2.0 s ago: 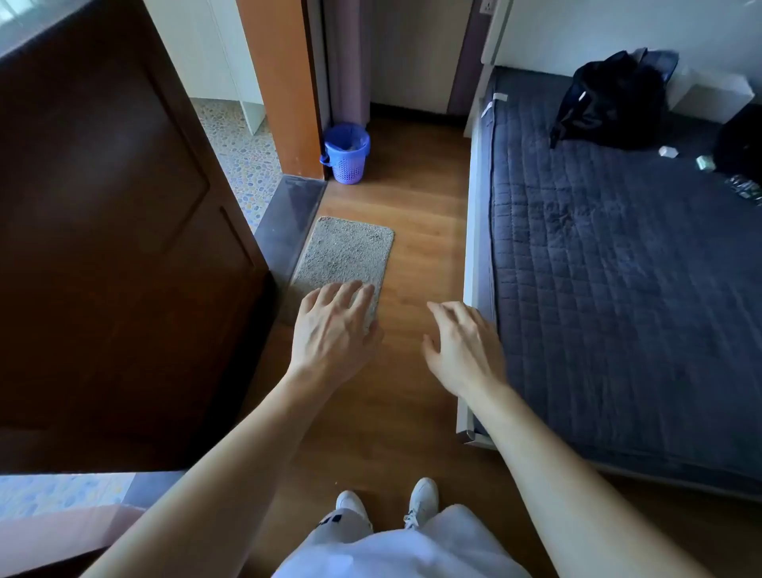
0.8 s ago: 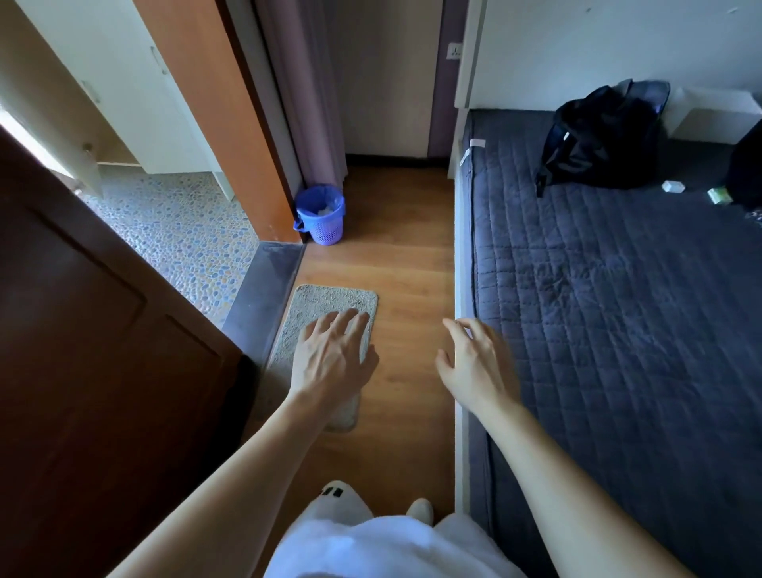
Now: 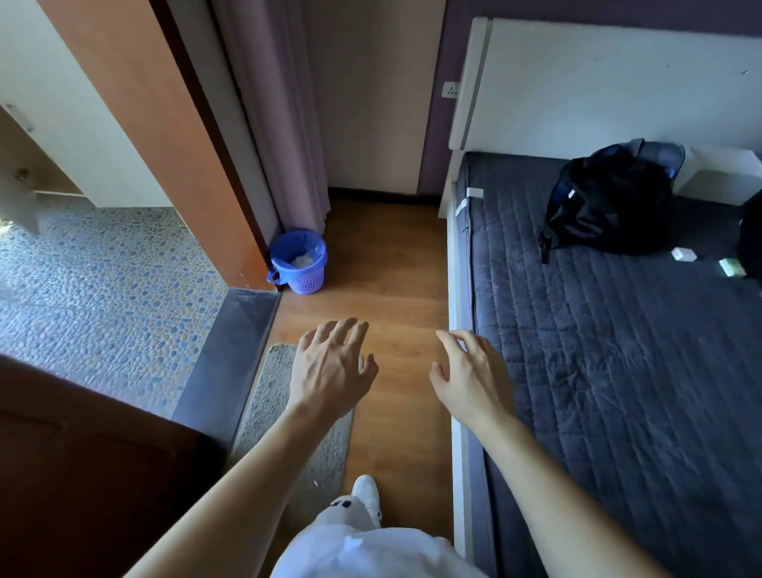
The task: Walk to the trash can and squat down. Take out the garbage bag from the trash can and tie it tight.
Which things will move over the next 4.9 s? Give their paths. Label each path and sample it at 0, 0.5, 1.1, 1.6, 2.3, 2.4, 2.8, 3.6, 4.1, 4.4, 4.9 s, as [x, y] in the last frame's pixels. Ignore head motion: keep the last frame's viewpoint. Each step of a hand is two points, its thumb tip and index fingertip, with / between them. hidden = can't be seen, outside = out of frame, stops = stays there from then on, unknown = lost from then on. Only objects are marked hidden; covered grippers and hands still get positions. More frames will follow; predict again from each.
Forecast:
left hand: [369, 360]/[360, 331] [381, 258]/[373, 240] [423, 165]/[414, 153] [407, 142]/[396, 137] [349, 103]/[340, 104] [341, 105]/[333, 107] [312, 117]/[297, 121] [287, 172]/[275, 183] [308, 239]/[298, 240] [319, 250]/[310, 250] [320, 246]/[313, 251]
right hand: [437, 371]/[441, 343] [424, 276]/[428, 255] [458, 172]/[458, 156] [438, 152]/[436, 137] [376, 101]/[373, 94] [369, 103]/[364, 95] [333, 98]/[323, 93] [315, 151]/[305, 146] [324, 224]/[316, 220] [327, 238]/[321, 233] [322, 247]/[323, 246]

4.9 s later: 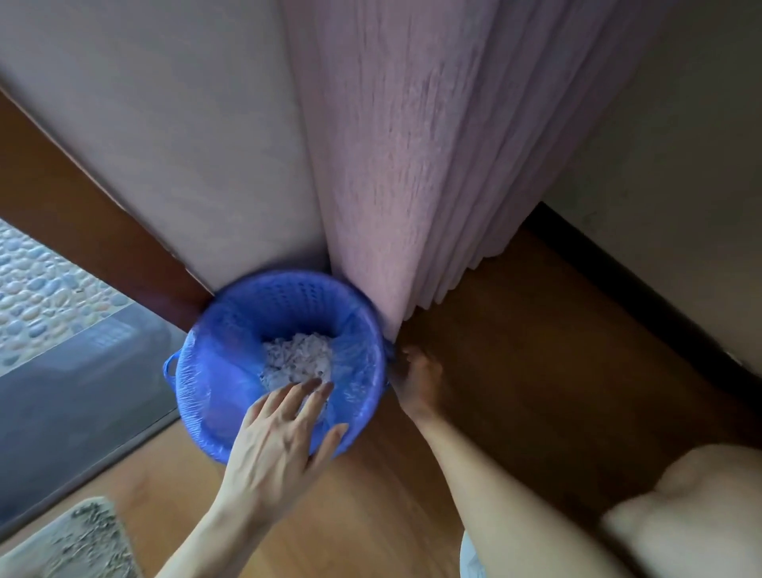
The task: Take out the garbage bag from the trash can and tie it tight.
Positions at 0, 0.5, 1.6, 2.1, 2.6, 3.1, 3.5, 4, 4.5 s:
blue plastic garbage bag: [283, 364] [287, 364] [236, 391] [275, 386] [270, 392] [241, 416] [240, 418] [247, 413] [253, 401]
left hand: [340, 422]/[327, 391] [329, 414]/[318, 392] [129, 374]/[141, 376] [151, 370]/[171, 379] [145, 342]/[155, 360] [109, 365]/[104, 395] [134, 402]/[152, 410] [161, 371]/[196, 386] [149, 346]/[162, 331]
right hand: [386, 367]/[397, 356] [416, 327]/[415, 348] [286, 320]/[276, 306] [252, 353]/[287, 351] [293, 285]/[253, 280] [237, 330]/[222, 332] [248, 369]/[222, 307] [255, 320]/[223, 303] [238, 331]/[229, 302]

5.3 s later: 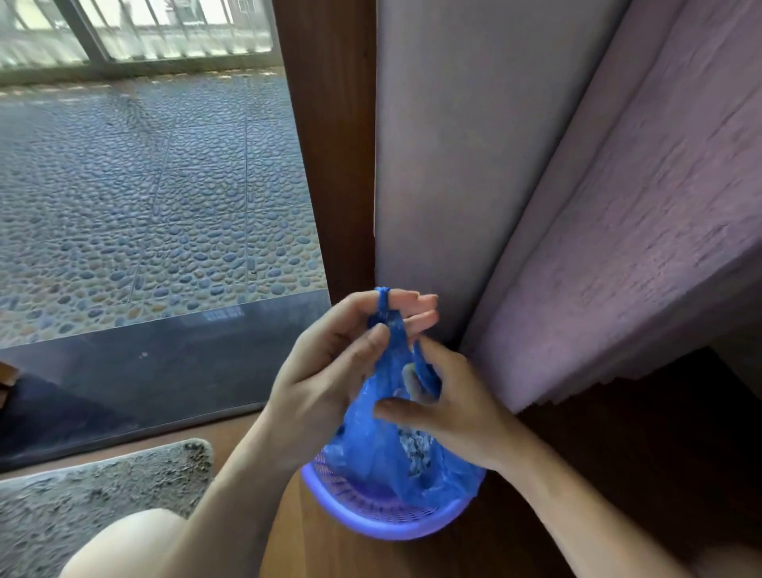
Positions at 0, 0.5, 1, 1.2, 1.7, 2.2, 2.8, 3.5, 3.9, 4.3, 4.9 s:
blue plastic garbage bag: [395, 439] [411, 429] [410, 414] [410, 420] [410, 427] [418, 440] [411, 444] [403, 429] [424, 426] [411, 433] [396, 437]
left hand: [383, 329]/[410, 305] [420, 374]/[421, 378] [349, 330]/[357, 346] [353, 331]/[362, 347] [365, 334]/[371, 354] [410, 394]/[414, 353] [410, 402]/[403, 389] [400, 386]/[396, 371] [423, 393]/[431, 373] [420, 384]/[423, 355] [401, 386]/[405, 400]
right hand: [369, 405]/[373, 362] [412, 334]/[413, 355] [469, 363]/[490, 300] [453, 375]/[481, 310] [460, 322]/[449, 355] [421, 360]/[419, 378] [401, 415]/[404, 389] [412, 389]/[406, 361] [434, 342]/[426, 344] [413, 368]/[408, 363] [402, 388]/[405, 382]

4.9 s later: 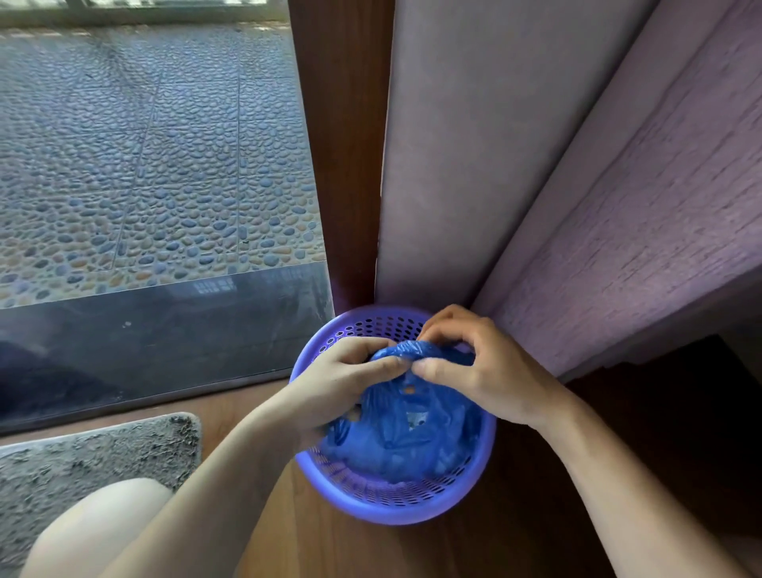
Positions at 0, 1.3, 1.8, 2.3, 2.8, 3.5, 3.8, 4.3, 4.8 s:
blue plastic garbage bag: [400, 420] [399, 406] [386, 401] [383, 381] [380, 376] [373, 392] [375, 388] [400, 392] [457, 305]
left hand: [407, 364]/[410, 380] [405, 345]/[386, 363] [362, 341]/[324, 366] [342, 319]/[345, 327] [294, 274]/[286, 304] [257, 329]/[230, 344] [263, 295]/[240, 320] [386, 302]/[377, 332] [408, 173]/[412, 233]
right hand: [408, 367]/[411, 361] [420, 335]/[435, 375] [458, 322]/[452, 336] [501, 283]/[498, 300] [513, 282]/[507, 288] [535, 340]/[531, 349] [548, 321]/[534, 322] [448, 304]/[441, 319] [466, 203]/[461, 217]

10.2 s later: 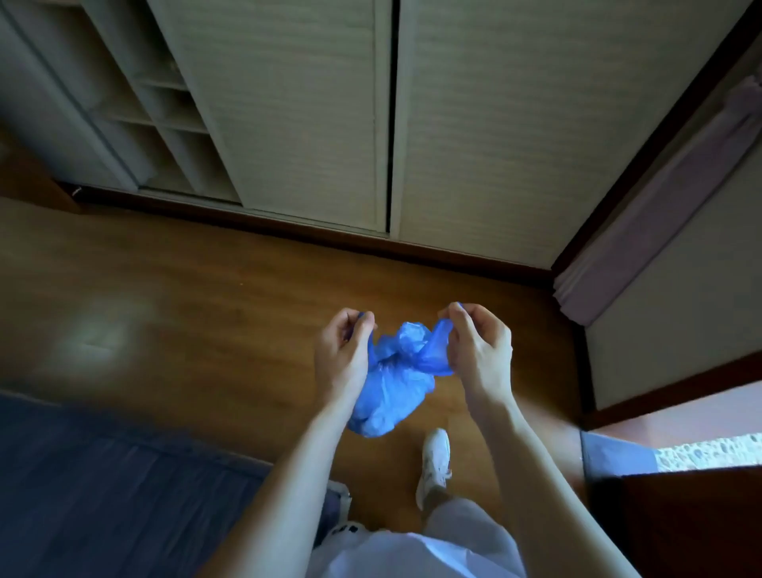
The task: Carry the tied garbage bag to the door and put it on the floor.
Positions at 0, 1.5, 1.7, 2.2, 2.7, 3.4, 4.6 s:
blue plastic garbage bag: [395, 381] [120, 236] [28, 213] outside outside outside outside
left hand: [368, 315]/[370, 336] [45, 228]/[61, 243] outside/[1, 233] outside outside outside outside
right hand: [453, 310]/[440, 324] [85, 176]/[86, 188] [29, 170]/[33, 182] outside outside outside outside

